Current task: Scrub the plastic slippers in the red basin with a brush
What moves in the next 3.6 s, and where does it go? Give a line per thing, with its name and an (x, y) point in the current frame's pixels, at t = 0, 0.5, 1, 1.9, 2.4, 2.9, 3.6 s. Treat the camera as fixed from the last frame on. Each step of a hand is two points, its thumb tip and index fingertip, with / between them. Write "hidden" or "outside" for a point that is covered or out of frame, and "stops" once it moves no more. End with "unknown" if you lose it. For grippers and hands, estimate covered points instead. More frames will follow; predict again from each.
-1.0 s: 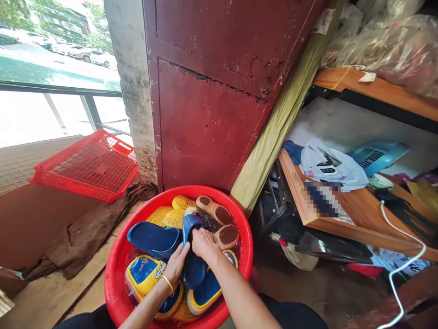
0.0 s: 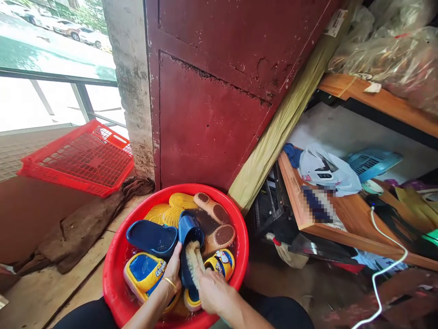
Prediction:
scrub brush with pale bristles: (195, 261) (192, 221) (215, 256) (205, 228) (211, 226) (208, 224) hidden
dark blue plastic slipper: (190, 250) (189, 254) (191, 248) (189, 253) (196, 240) (190, 242) (181, 246)
left hand: (183, 242)/(194, 242) (183, 242)/(193, 244) (191, 242)/(186, 234) (189, 252)/(188, 238) (189, 245)/(184, 241) unknown
right hand: (205, 292)/(196, 269) (196, 243)/(191, 239) (222, 281)/(212, 261) (214, 247)/(206, 233) (216, 250)/(211, 236) (212, 245)/(209, 229) unknown

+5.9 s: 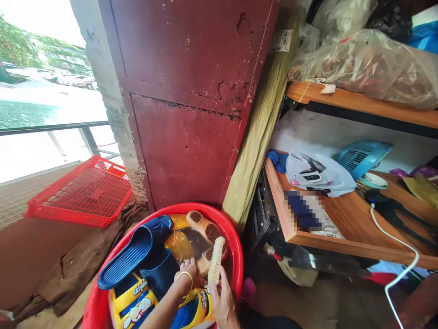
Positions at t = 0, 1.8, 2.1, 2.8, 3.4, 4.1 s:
scrub brush with pale bristles: hidden (183, 262) (195, 248) (178, 280) (196, 288) (207, 287)
tan plastic slipper: (207, 260) (168, 272) (175, 274) (173, 276) (180, 272) (192, 278)
left hand: (200, 289)/(196, 266) (180, 293)/(182, 273) (182, 299)/(184, 275) (181, 306)/(185, 284) (186, 308)/(177, 267) (189, 317)/(188, 276)

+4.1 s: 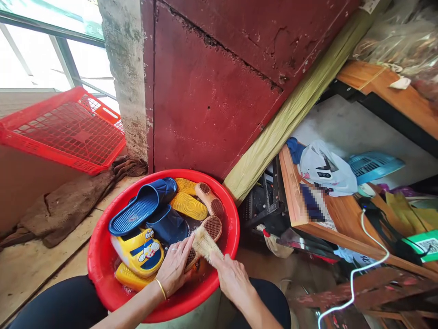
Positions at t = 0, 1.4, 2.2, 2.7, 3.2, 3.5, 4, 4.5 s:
scrub brush with pale bristles: (207, 246) (192, 247) (185, 231) (206, 225) (208, 231) (201, 229) (191, 248) (215, 248)
tan plastic slipper: (203, 239) (193, 237) (198, 236) (194, 241) (196, 243) (194, 240) (200, 239) (198, 240)
left hand: (189, 266)/(193, 236) (188, 249)/(181, 233) (188, 253)/(185, 237) (188, 252)/(187, 236) (185, 261)/(191, 235) (186, 263)/(191, 237) (190, 255)/(190, 241) (193, 242)/(191, 242)
right hand: (224, 269)/(211, 251) (195, 269)/(193, 248) (196, 260)/(193, 240) (204, 250)/(203, 233) (208, 254)/(203, 238) (209, 250)/(204, 237) (205, 279)/(194, 258) (217, 270)/(218, 252)

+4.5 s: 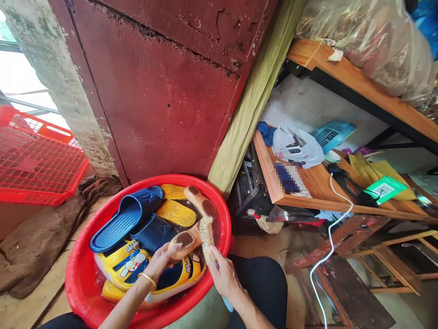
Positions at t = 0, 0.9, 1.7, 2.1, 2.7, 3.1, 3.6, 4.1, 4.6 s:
scrub brush with pale bristles: (207, 242) (219, 241) (192, 228) (190, 223) (184, 236) (186, 246) (204, 218) (200, 217) (200, 215)
tan plastic slipper: (188, 240) (181, 232) (180, 238) (177, 240) (176, 242) (184, 233) (174, 240) (175, 242) (180, 243)
left hand: (183, 243)/(182, 244) (171, 254)/(170, 240) (178, 262)/(180, 244) (177, 261)/(177, 242) (167, 254)/(169, 238) (181, 262)/(178, 242) (169, 264)/(170, 246) (170, 266)/(171, 250) (168, 270)/(177, 248)
right hand: (212, 262)/(211, 245) (218, 256)/(218, 244) (202, 253)/(195, 238) (201, 247)/(194, 230) (194, 263)/(186, 244) (205, 267)/(194, 251) (212, 237)/(206, 224) (206, 234)/(201, 225) (206, 232)/(201, 222)

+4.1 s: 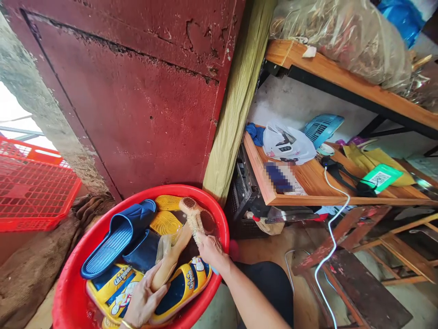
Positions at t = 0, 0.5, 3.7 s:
scrub brush with pale bristles: (196, 227) (195, 225) (169, 247)
tan plastic slipper: (171, 256) (175, 257) (166, 245)
left hand: (166, 283)/(168, 265) (165, 287)/(173, 263) (163, 248)/(162, 244)
right hand: (203, 245)/(198, 234) (203, 242)/(198, 232) (173, 258)/(170, 260)

